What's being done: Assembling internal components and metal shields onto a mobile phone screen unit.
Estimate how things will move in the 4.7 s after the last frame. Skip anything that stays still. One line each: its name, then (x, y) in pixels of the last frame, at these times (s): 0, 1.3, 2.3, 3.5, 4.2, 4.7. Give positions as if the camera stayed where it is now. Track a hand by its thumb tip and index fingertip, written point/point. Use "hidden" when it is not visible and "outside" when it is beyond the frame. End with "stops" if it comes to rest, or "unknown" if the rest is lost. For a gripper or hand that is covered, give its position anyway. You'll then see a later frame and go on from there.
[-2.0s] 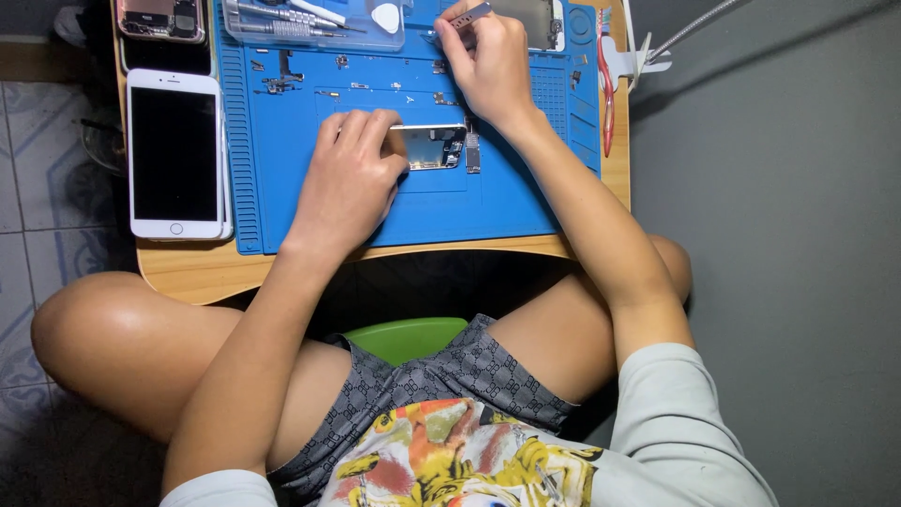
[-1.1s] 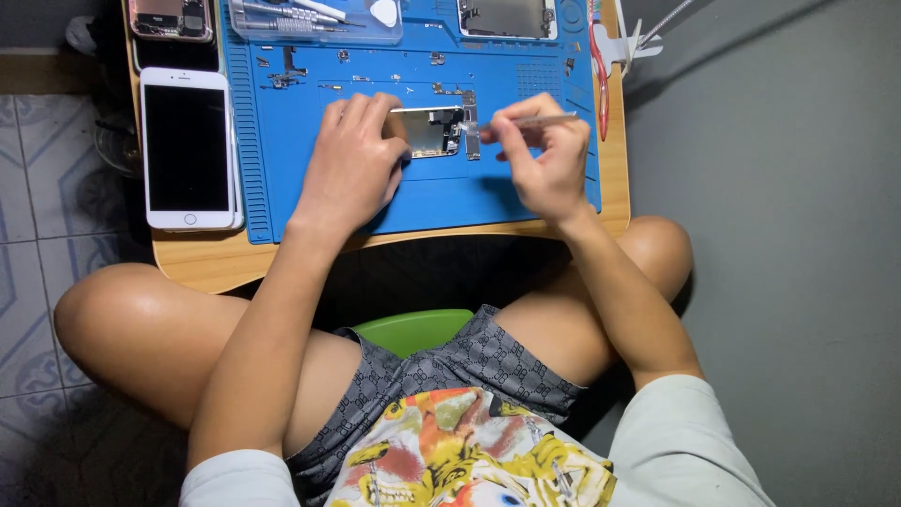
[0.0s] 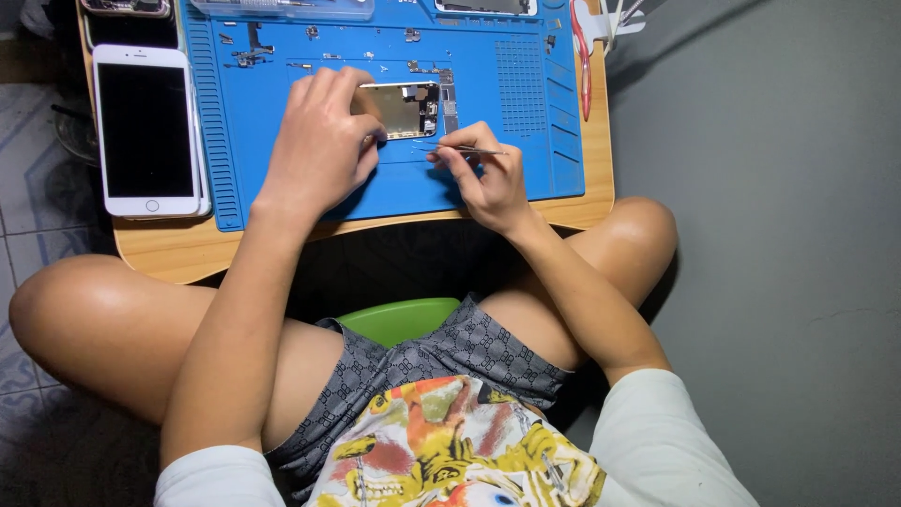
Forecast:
metal tweezers: (467, 151) (444, 159) (452, 161) (454, 155) (442, 132) (443, 132)
right hand: (445, 148)/(441, 146) (423, 157)/(425, 151) (434, 163)/(437, 158) (434, 156)/(436, 153) (420, 132)/(417, 137) (420, 132)/(417, 137)

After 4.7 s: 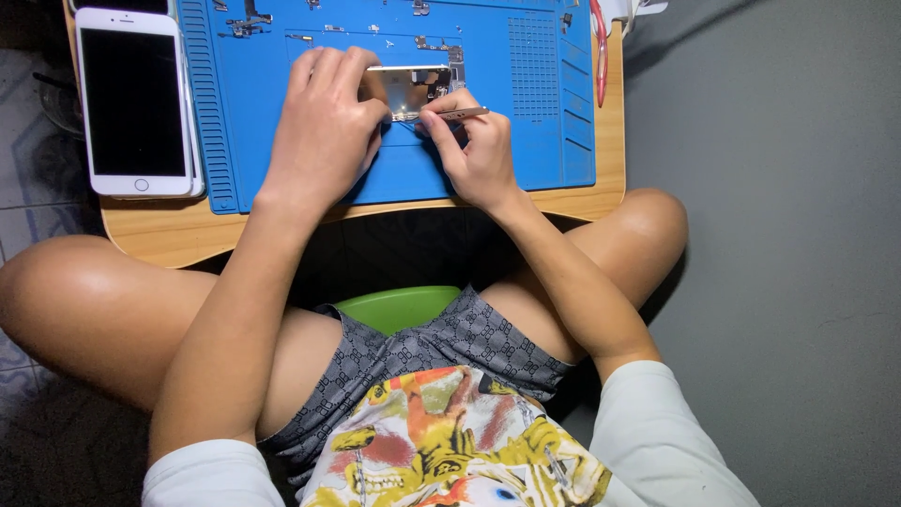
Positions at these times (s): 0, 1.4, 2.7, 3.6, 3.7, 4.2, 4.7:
metal tweezers: (450, 114) (449, 126) (446, 131) stops

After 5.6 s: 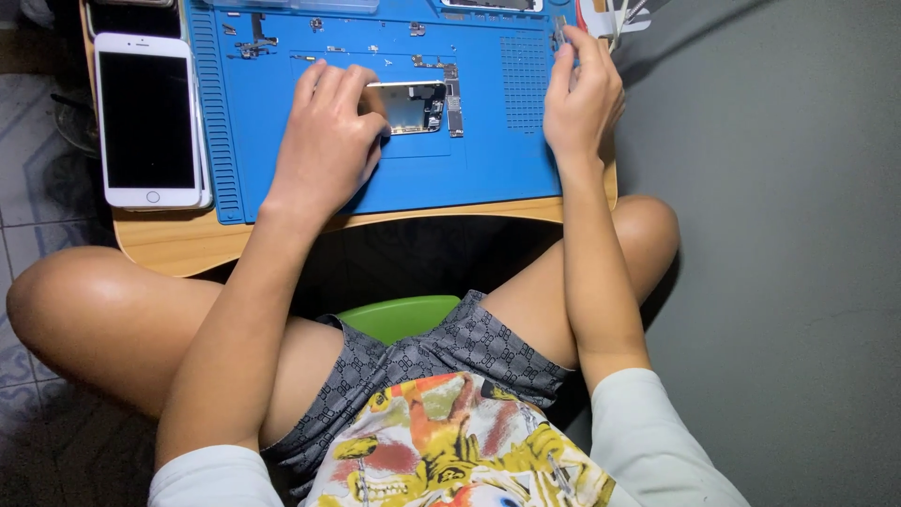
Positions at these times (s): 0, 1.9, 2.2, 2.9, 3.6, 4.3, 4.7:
metal tweezers: (562, 39) (540, 74) stops
small blue screwdriver: hidden hidden outside (428, 120) (412, 126) (419, 98) (415, 100)

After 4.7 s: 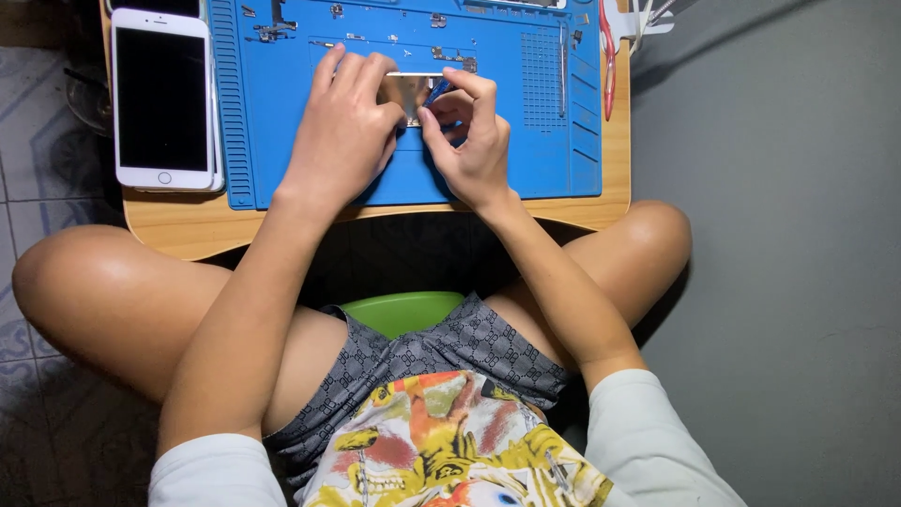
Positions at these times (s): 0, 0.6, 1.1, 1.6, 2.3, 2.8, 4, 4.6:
small blue screwdriver: (435, 94) (439, 95) (438, 95) (439, 95) (440, 95) (434, 97) (421, 93) (413, 91)
left hand: (393, 117)/(386, 122) (411, 137)/(388, 118) (412, 129)/(392, 118) (411, 125)/(395, 121) (412, 130)/(392, 119) (404, 118)/(388, 126) (401, 118)/(391, 122) (395, 122)/(392, 121)
right hand: (421, 111)/(446, 75) (422, 114)/(454, 77) (422, 113)/(454, 76) (423, 113)/(456, 78) (422, 113)/(456, 78) (422, 112)/(445, 79) (419, 108)/(426, 71) (413, 69)/(410, 64)

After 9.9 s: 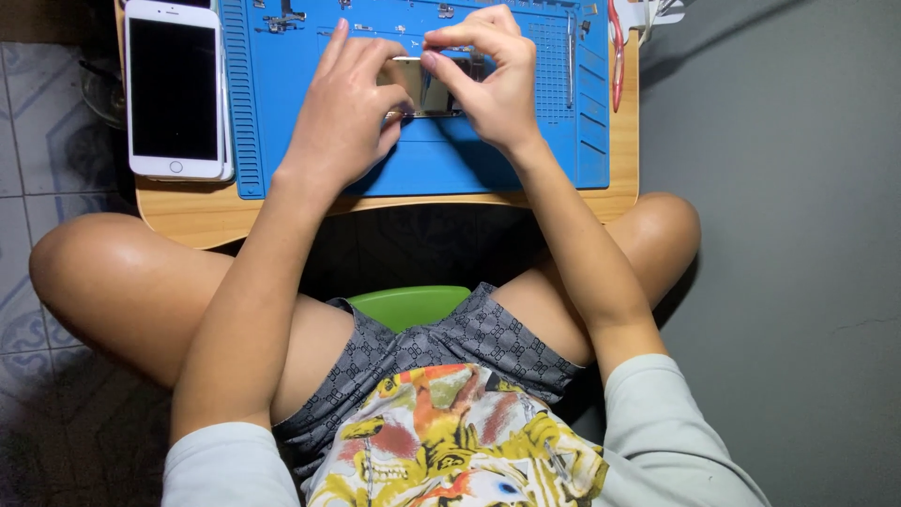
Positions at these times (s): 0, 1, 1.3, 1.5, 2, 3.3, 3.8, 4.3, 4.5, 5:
open phone housing: (414, 87) (413, 85) (414, 85) (415, 86) (407, 87) (409, 108) stops
small blue screwdriver: (427, 72) hidden hidden hidden hidden (449, 7) outside outside outside outside
left hand: (404, 113)/(403, 109) (380, 111)/(406, 80) (381, 108)/(410, 68) (381, 108)/(409, 64) (395, 121)/(404, 53) (398, 134)/(400, 122) (397, 136)/(406, 120) (433, 103)/(412, 123) (471, 160)/(456, 210) (501, 227)/(498, 286)
right hand: (424, 52)/(428, 41) (430, 121)/(417, 115) (426, 120)/(414, 114) (429, 118)/(417, 115) (432, 129)/(416, 115) (436, 4)/(436, 4) unknown

